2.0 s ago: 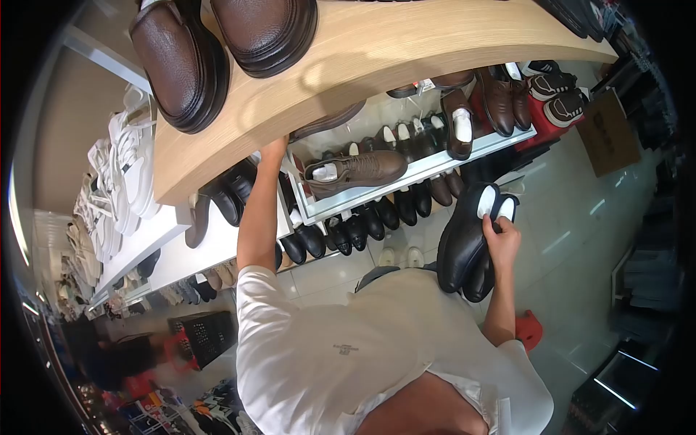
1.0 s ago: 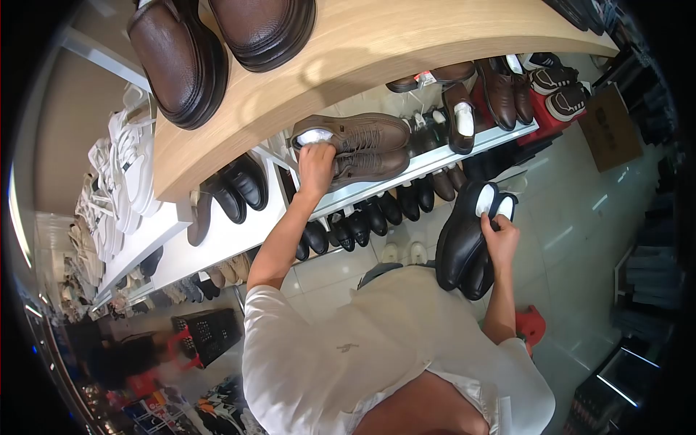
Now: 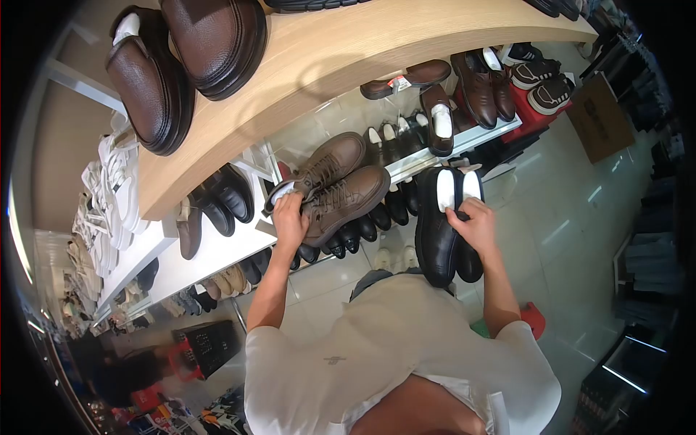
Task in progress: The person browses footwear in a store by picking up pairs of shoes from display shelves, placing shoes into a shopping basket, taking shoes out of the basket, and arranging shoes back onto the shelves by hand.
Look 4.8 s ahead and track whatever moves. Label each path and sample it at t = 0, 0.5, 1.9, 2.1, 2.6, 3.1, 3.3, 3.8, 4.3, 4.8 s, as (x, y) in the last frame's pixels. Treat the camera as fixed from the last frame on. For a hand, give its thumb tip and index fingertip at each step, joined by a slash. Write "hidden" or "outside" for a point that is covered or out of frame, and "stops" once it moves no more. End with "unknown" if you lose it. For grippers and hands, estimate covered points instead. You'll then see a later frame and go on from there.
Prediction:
pair of black loafers: (448, 226) (368, 154) (358, 147) stops
brown lace-up shoe: (323, 170) (273, 249) (286, 252) (305, 249) (315, 288) (302, 387) (314, 402) outside (269, 418) (230, 386)
brown lace-up shoe: (346, 202) (308, 262) (327, 263) (346, 265) (365, 294) (329, 257) (302, 290) (283, 357) (253, 375) (216, 361)
left hand: (302, 213)/(302, 196) (281, 297)/(271, 286) (304, 310)/(294, 303) (318, 306)/(309, 298) (294, 316)/(299, 319) (276, 401)/(284, 406) (279, 421)/(286, 420) outside (236, 412)/(222, 422) (198, 371)/(201, 375)
right hand: (450, 210)/(464, 215) (355, 145)/(370, 141) (338, 233)/(327, 212) (350, 238)/(342, 217) (366, 264)/(358, 245) (361, 236)/(362, 215) (340, 275)/(333, 274) (302, 356)/(296, 348) (263, 368)/(255, 361) (229, 362)/(223, 346)

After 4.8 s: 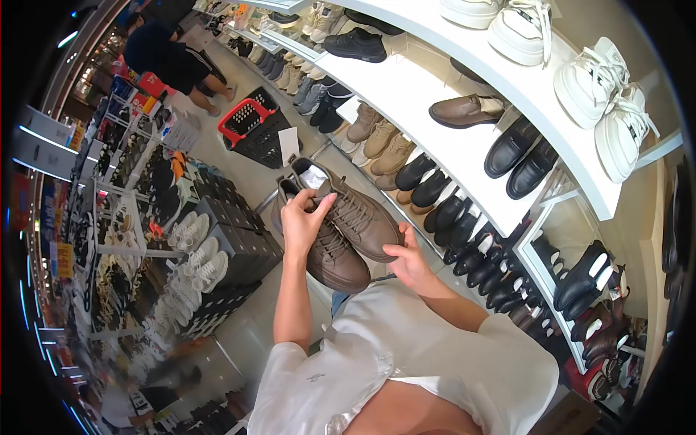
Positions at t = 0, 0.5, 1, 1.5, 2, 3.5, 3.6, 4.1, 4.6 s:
brown lace-up shoe: (326, 248) (313, 153) (305, 104) (359, 72) (386, 80) (395, 71) (392, 73) (396, 66) (396, 66)
brown lace-up shoe: (353, 214) (362, 165) (356, 135) (403, 113) (405, 107) (424, 101) (423, 100) (424, 84) (424, 84)
left hand: (330, 197)/(319, 199) (351, 156)/(345, 145) (336, 110)/(335, 99) (380, 60)/(381, 53) (405, 51)/(410, 48) (393, 87)/(384, 54) (382, 94)/(378, 64) (333, 131)/(332, 115) (283, 192)/(282, 191)
right hand: (386, 249)/(399, 228) (347, 178)/(351, 137) (328, 123)/(348, 102) (379, 93)/(401, 83) (399, 65)/(412, 58) (393, 96)/(421, 98) (385, 102)/(409, 105) (365, 210)/(373, 218) (305, 312)/(301, 314)

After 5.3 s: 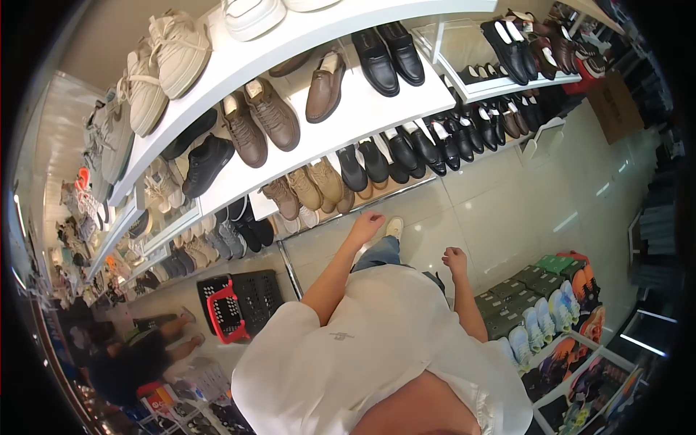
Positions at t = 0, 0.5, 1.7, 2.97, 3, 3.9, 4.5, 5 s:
dark brown loafer: (543, 58) (543, 58) (543, 58) (564, 72) (563, 71) (568, 87) (572, 100) (572, 106)
left hand: (384, 218)/(382, 218) (384, 178)/(383, 192) (544, 127)/(542, 133) (562, 59)/(566, 63) (562, 60)/(566, 63) (567, 69)/(580, 69) (578, 77)/(587, 79) (573, 93)/(578, 86)
right hand: (447, 250)/(446, 250) (475, 233)/(475, 237) (561, 117)/(562, 114) (597, 86)/(597, 79) (598, 88)/(598, 79) (586, 66)/(573, 50) (562, 59)/(555, 59) (535, 32)/(525, 14)

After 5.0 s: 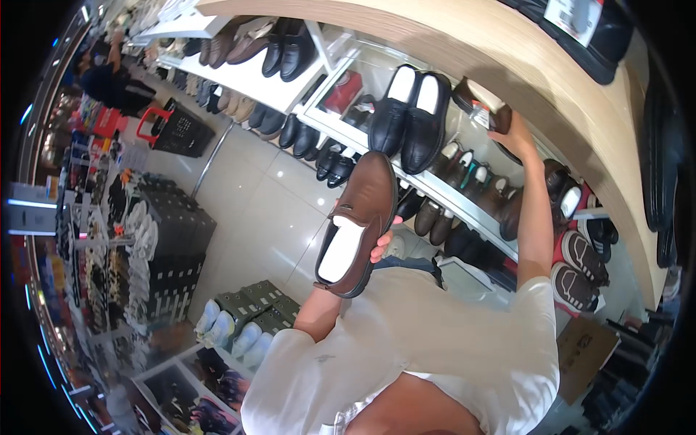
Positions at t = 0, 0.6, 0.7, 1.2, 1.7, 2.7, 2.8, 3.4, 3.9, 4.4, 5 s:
dark brown loafer: (356, 224) (319, 226) (308, 226) (238, 230) (193, 249) (159, 192) (159, 179) (155, 137) (147, 125) (163, 110) (190, 87)
dark brown loafer with tag: (488, 115) (496, 108) (489, 112) (264, 199) (185, 247) (159, 178) (156, 165) (153, 129) (153, 121) (170, 112) (187, 118)
left hand: (335, 198)/(400, 221) (288, 215)/(354, 203) (278, 217)/(340, 202) (217, 235)/(244, 204) (190, 256)/(202, 234) (153, 202)/(165, 181) (153, 188)/(166, 169) (152, 137)/(164, 126) (151, 123)/(162, 117) (167, 108)/(179, 104) (192, 84)/(210, 87)
right hand: (490, 134)/(506, 105) (493, 135)/(519, 118) (485, 140)/(517, 127) (265, 233)/(291, 190) (197, 270)/(187, 236) (153, 190)/(145, 178) (148, 178)/(142, 165) (147, 137)/(145, 129) (147, 124)/(151, 113) (164, 113)/(170, 100) (180, 104)/(200, 94)

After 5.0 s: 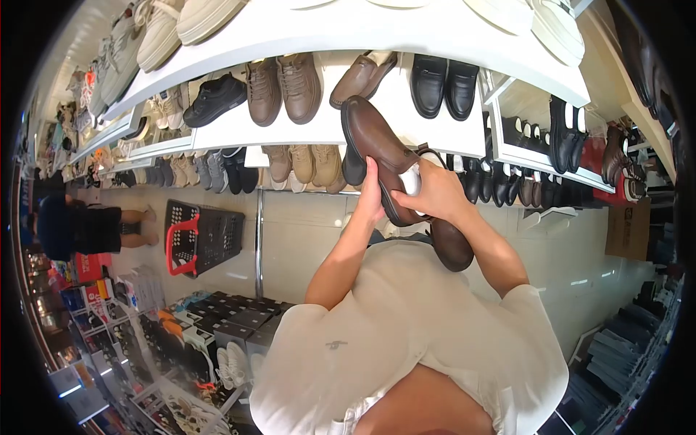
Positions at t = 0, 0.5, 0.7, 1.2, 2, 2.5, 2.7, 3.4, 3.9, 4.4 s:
dark brown loafer: (383, 160) (368, 151) (361, 137) (383, 133) (438, 166) (448, 180) (450, 183) (457, 193) (464, 204) (479, 200)
dark brown loafer with tag: (443, 212) (442, 191) (430, 198) (434, 202) (460, 236) (462, 248) (462, 252) (462, 262) (465, 274) (470, 271)
brown leather slip-on shoe: (362, 78) (362, 78) (362, 78) (362, 78) (366, 79) (360, 88) (361, 96) stops
brown leather slip-on shoe: (351, 33) (351, 33) (351, 33) (351, 33) (351, 33) (351, 33) (351, 33) (373, 21) (358, 26) (403, 135)
left hand: (365, 154)/(394, 150) (343, 128)/(387, 137) (339, 113)/(373, 118) (363, 109)/(394, 118) (377, 79)/(382, 56) (370, 77)/(364, 71) (373, 89)/(370, 85) (379, 25)/(365, 1) (373, 30)/outside (392, 146)/(400, 114)
right hand: (395, 197)/(419, 167) (409, 158)/(417, 150) (392, 176)/(402, 161) (397, 180)/(414, 168) (440, 205)/(452, 201) (446, 217)/(457, 216) (450, 221)/(461, 220) (451, 232)/(462, 232) (456, 243)/(466, 243) (468, 239)/(477, 240)

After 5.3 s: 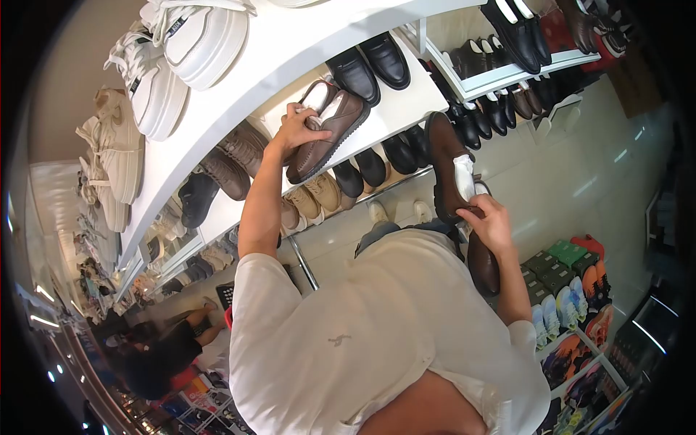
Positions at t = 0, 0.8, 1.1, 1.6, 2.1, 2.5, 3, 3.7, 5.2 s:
dark brown loafer: (449, 169) (452, 158) (437, 151) (330, 148) (306, 124) stops
dark brown loafer with tag: (482, 241) (488, 235) (490, 222) (412, 170) (374, 157) (376, 160) (339, 93) (282, 78) (277, 73)
brown leather slip-on shoe: (312, 103) (304, 118) (292, 139) (276, 242) (263, 251) (260, 248) (264, 255) (274, 277) (269, 267)
brown leather slip-on shoe: (329, 136) (329, 138) (322, 160) (300, 248) (284, 257) (278, 253) (283, 256) (292, 274) (289, 267)
left hand: (328, 137)/(318, 118) (329, 140)/(315, 124) (316, 168)/(296, 155) (299, 259)/(284, 256) (279, 271)/(265, 267) (270, 267)/(258, 261) (276, 269)/(263, 265) (287, 286)/(274, 285) (285, 279)/(270, 276)
right hand: (461, 211)/(472, 204) (467, 207)/(477, 200) (464, 200)/(474, 192) (353, 167)/(357, 154) (325, 147)/(324, 137) (320, 146)/(332, 134) (286, 62)/(297, 53) (241, 88)/(243, 70) (306, 118)/(285, 119)

